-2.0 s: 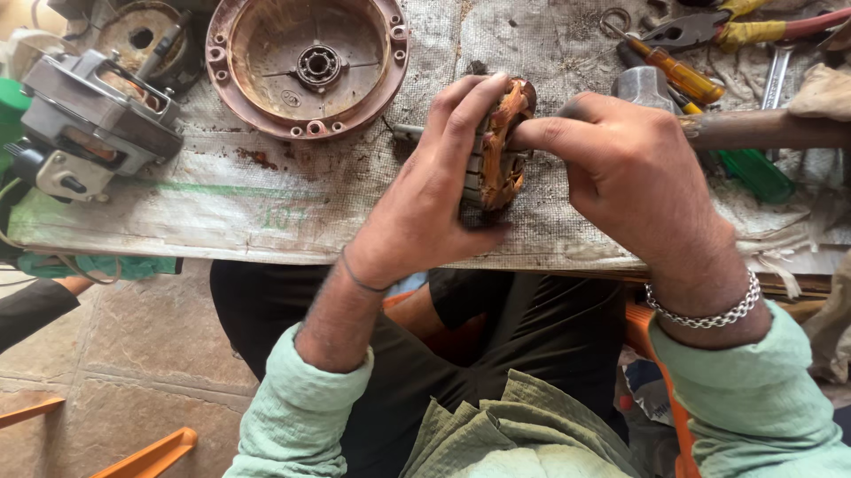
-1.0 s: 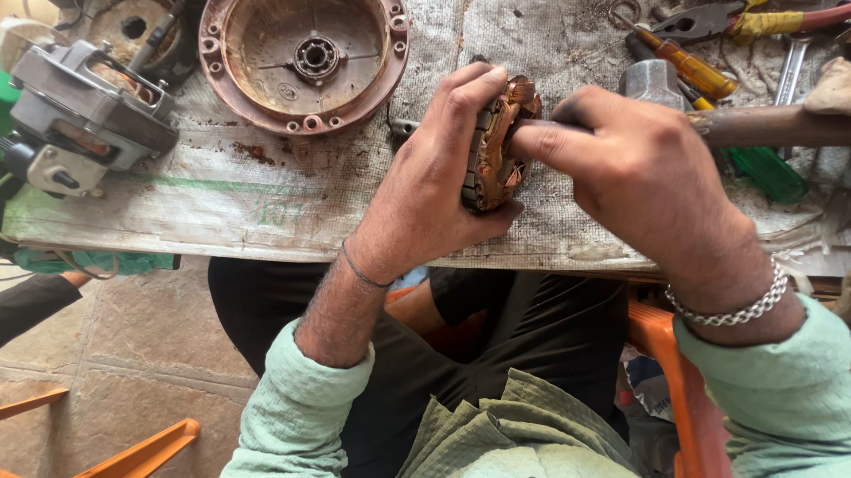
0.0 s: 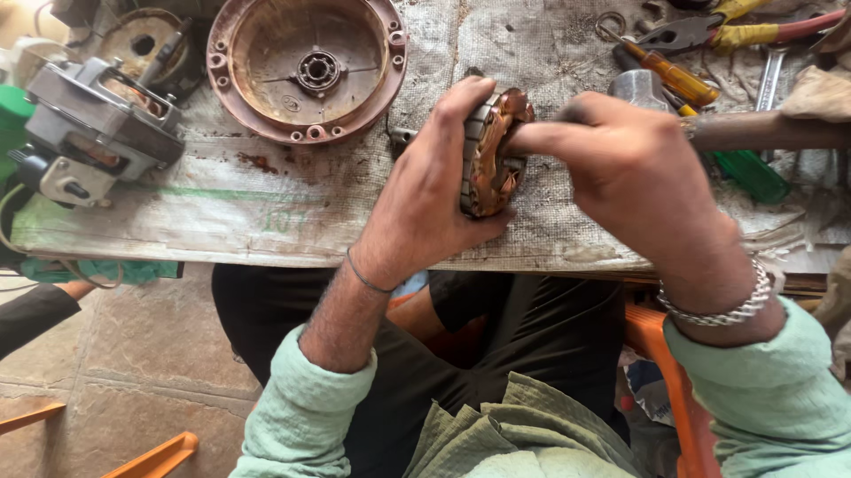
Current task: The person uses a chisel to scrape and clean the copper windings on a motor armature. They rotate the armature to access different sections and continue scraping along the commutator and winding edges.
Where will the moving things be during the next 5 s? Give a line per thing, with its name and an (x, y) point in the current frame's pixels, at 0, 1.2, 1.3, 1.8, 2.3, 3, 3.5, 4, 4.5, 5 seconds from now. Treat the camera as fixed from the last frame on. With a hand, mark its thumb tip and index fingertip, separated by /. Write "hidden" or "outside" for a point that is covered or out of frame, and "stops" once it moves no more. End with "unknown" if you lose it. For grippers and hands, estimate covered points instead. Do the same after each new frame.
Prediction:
copper-wound motor armature with shaft: (493, 153) (484, 172) (485, 169) (484, 167) (479, 167) (481, 162) (485, 155) (485, 166) stops
folded brown sandpaper piece: (565, 119) (559, 148) (538, 170) (547, 154) (540, 155) (539, 148) (546, 144) (556, 131) (548, 147) (556, 125)
left hand: (516, 216)/(486, 80) (510, 242)/(484, 98) (507, 234)/(487, 88) (502, 227)/(490, 89) (498, 225)/(483, 91) (499, 225)/(487, 87) (509, 227)/(477, 79) (498, 229)/(487, 86) (497, 233)/(490, 84) (496, 228)/(483, 87)
right hand: (569, 139)/(518, 133) (559, 171)/(511, 157) (536, 182)/(509, 176) (540, 170)/(513, 162) (528, 178)/(507, 168) (534, 167)/(512, 157) (546, 169)/(510, 157) (560, 163)/(515, 142) (552, 162)/(519, 157) (568, 154)/(519, 137)

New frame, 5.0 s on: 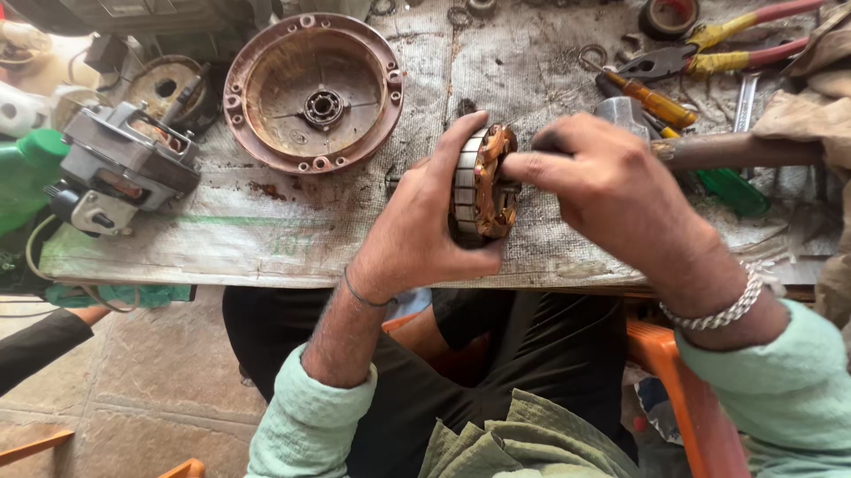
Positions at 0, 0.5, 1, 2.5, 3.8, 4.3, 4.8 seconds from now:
copper-wound motor armature with shaft: (484, 185) (482, 193) (485, 188) (484, 195) (484, 199) (484, 214) (505, 251)
folded brown sandpaper piece: (548, 149) (532, 179) (540, 174) (532, 199) (618, 156) (646, 173) (678, 179)
left hand: (495, 247)/(478, 115) (501, 239)/(476, 119) (507, 238)/(484, 111) (502, 249)/(491, 118) (503, 257)/(487, 122) (525, 267)/(481, 142) (563, 299)/(478, 196)
right hand: (562, 175)/(513, 160) (557, 181)/(520, 165) (543, 183)/(509, 187) (540, 213)/(506, 201) (606, 169)/(620, 138) (632, 171)/(677, 149) (657, 188)/(707, 158)

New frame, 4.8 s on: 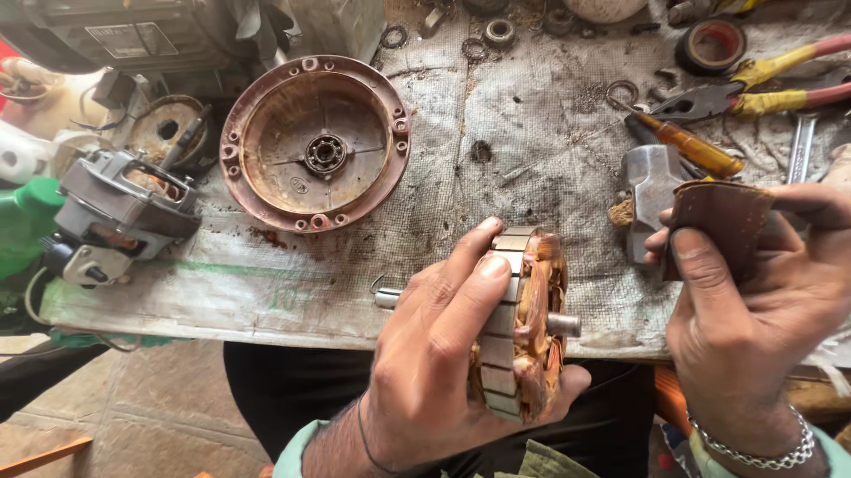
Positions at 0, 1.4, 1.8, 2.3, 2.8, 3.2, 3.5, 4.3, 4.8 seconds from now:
copper-wound motor armature with shaft: (520, 323) (591, 403) (571, 431) (570, 388) (595, 241) (619, 254) (618, 242) (520, 230) (538, 249)
folded brown sandpaper piece: (718, 228) (733, 249) (725, 252) (729, 248) (655, 262) (672, 254) (682, 249) (710, 237) (693, 220)
left hand: (585, 374)/(490, 268) outside/(603, 308) outside/(608, 317) outside/(521, 262) (611, 255)/(628, 188) (555, 243)/(562, 224) (494, 245)/(393, 130) (539, 289)/(447, 106) (542, 308)/(503, 138)
right hand: (694, 237)/(754, 208) (706, 247)/(750, 219) (703, 249)/(742, 219) (706, 247)/(742, 216) (592, 348)/(676, 162) (540, 325)/(705, 185) (535, 300)/(702, 222) (622, 266)/(690, 172) (673, 229)/(673, 188)

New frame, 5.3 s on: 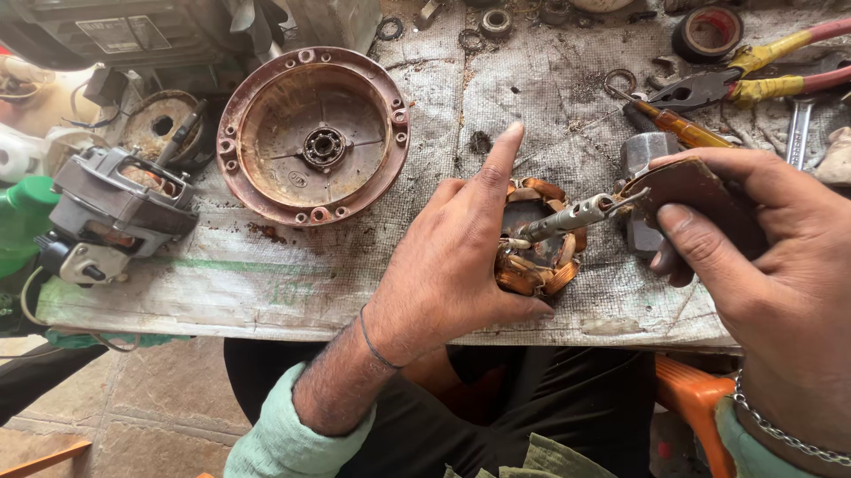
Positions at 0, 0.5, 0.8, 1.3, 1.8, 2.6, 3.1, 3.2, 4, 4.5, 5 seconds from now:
folded brown sandpaper piece: (698, 206) (684, 201) (677, 201) (672, 199) (639, 222) (633, 228) (603, 231) (602, 231) (642, 184) (630, 193) (647, 190)
left hand: (542, 316)/(502, 130) (550, 310)/(498, 124) (577, 316)/(498, 122) (531, 296)/(490, 121) (530, 305)/(524, 103) (521, 303)/(515, 114) (517, 303)/(508, 116) (515, 305)/(508, 113) (511, 296)/(458, 100) (510, 280)/(484, 105) (473, 257)/(479, 105)
right hand: (662, 208)/(664, 165) (655, 210)/(658, 160) (654, 210)/(657, 160) (644, 207)/(661, 132) (612, 249)/(606, 213) (602, 277)/(596, 229) (594, 278)/(561, 247) (593, 280)/(561, 251) (592, 274)/(610, 184) (575, 288)/(594, 209) (595, 296)/(609, 215)

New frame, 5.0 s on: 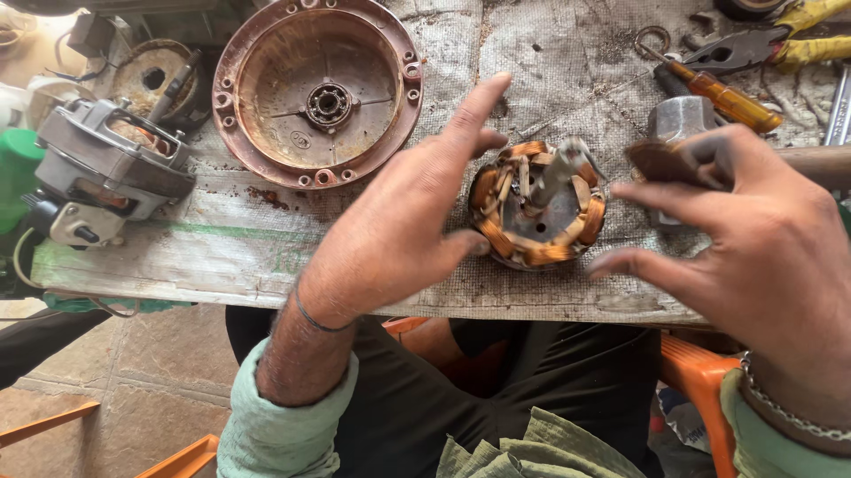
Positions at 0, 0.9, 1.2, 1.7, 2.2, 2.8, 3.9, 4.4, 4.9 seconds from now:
folded brown sandpaper piece: (669, 163) (657, 165) (666, 168) (656, 182) (664, 158) (657, 168) (655, 180) (648, 183) (638, 181)
left hand: (482, 230)/(498, 63) (520, 246)/(501, 60) (524, 256)/(501, 64) (502, 237)/(508, 71) (487, 243)/(502, 72) (485, 241)/(508, 93) (566, 221)/(521, 79) (577, 217)/(506, 77) (563, 219)/(516, 92)
right hand: (606, 273)/(626, 189) (594, 263)/(625, 181) (591, 267)/(613, 172) (579, 267)/(618, 186) (606, 254)/(605, 170) (594, 265)/(606, 187) (607, 235)/(624, 209) (602, 236)/(617, 217) (603, 238)/(611, 218)

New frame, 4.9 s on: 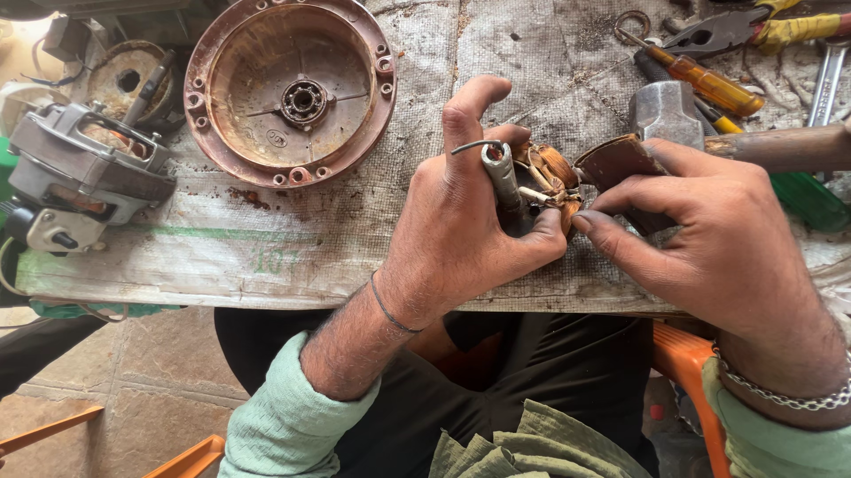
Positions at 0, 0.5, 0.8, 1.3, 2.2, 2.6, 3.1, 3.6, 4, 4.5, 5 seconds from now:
copper-wound motor armature with shaft: (533, 197) (533, 196) (534, 196) (537, 197) (543, 196) (543, 196) (542, 196) (543, 196) (540, 194) (553, 205) (556, 200)
folded brown sandpaper piece: (625, 170) (618, 173) (617, 175) (634, 160) (639, 162) (643, 157) (645, 152) (648, 147) (660, 146) (618, 172) (614, 166)
left hand: (550, 211)/(495, 83) (553, 213)/(503, 90) (552, 213)/(500, 100) (556, 209)/(513, 96) (567, 202)/(516, 121) (555, 199)/(502, 105) (542, 199)/(506, 111) (534, 221)/(510, 90) (586, 252)/(514, 81) (599, 258)/(548, 95) (592, 245)/(542, 94)
right hand: (591, 228)/(599, 208) (585, 237)/(592, 210) (586, 240)/(590, 214) (592, 225)/(586, 190) (597, 225)/(594, 192) (590, 216)/(593, 185) (599, 215)/(597, 182) (605, 208)/(599, 176) (635, 173)/(580, 184) (583, 200)/(569, 181) (611, 208)/(578, 177)

